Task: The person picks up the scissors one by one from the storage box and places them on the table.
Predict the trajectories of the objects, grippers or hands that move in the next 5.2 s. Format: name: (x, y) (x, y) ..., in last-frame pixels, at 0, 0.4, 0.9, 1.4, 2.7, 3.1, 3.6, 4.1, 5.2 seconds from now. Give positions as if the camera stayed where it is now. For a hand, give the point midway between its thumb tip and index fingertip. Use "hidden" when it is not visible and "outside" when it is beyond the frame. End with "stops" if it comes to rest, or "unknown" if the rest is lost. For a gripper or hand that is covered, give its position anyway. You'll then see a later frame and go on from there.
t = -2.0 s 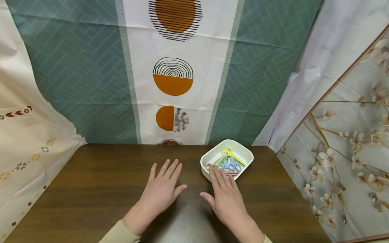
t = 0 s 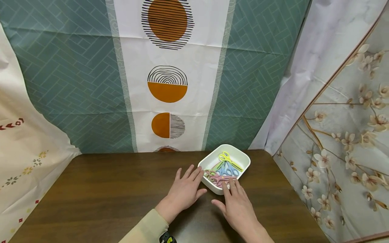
white plastic storage box: (224, 168) (224, 168) (219, 168) (213, 168) (207, 169) (204, 171) (200, 174) stops
left hand: (203, 181) (202, 182) (200, 185) (198, 189) (195, 192) (193, 196) (190, 201) (188, 206) (191, 201)

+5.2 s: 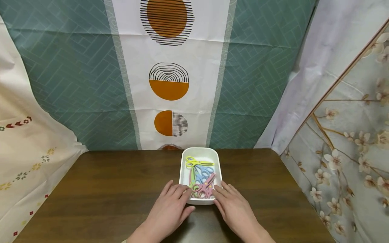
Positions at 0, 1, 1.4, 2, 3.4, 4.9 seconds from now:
pink scissors: (207, 184) (207, 184) (207, 184) (208, 187) (210, 185) (188, 177)
left hand: (192, 200) (204, 191) (203, 190) (201, 191) (199, 188) (182, 181)

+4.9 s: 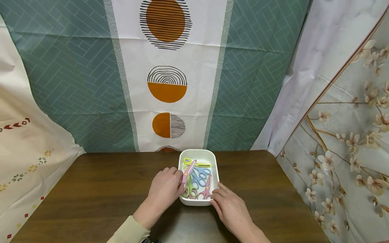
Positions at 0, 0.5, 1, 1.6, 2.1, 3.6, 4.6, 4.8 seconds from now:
pink scissors: (185, 175) (175, 177) (167, 178) (157, 183) (152, 185) (151, 186) (142, 183) (138, 181)
left hand: (180, 182) (170, 183) (161, 185) (151, 191) (147, 193) (155, 201) (147, 197) (143, 194)

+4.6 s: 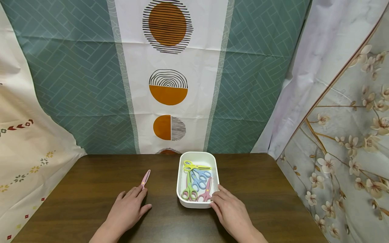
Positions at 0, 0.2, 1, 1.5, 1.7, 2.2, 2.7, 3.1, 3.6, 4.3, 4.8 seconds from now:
pink scissors: (143, 184) (139, 182) (123, 178) (114, 177) (111, 176) (102, 176) (94, 175) (88, 174) (86, 173) stops
left hand: (147, 199) (143, 196) (128, 189) (119, 187) (116, 185) (107, 184) (99, 183) (94, 183) (89, 181) stops

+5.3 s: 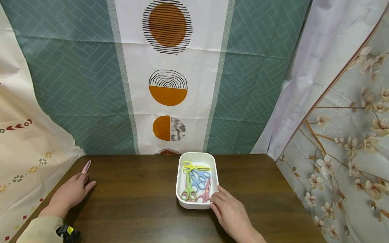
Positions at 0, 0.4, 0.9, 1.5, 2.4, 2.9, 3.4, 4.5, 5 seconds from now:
left hand: (88, 180) (92, 177) (109, 175) (127, 175) (154, 179) (171, 182) (186, 186) (192, 194) (192, 195)

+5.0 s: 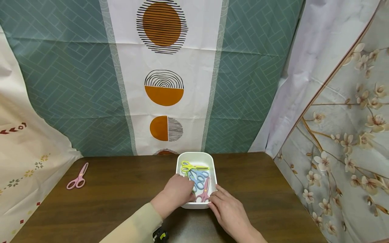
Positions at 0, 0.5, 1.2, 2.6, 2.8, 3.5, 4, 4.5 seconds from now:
green scissors: (188, 182) (192, 187) (193, 189) (193, 182) (192, 178) (182, 179) (173, 180) (160, 184)
left hand: (190, 195) (188, 195) (187, 193) (191, 190) (191, 189) (181, 187) (171, 189) (158, 194)

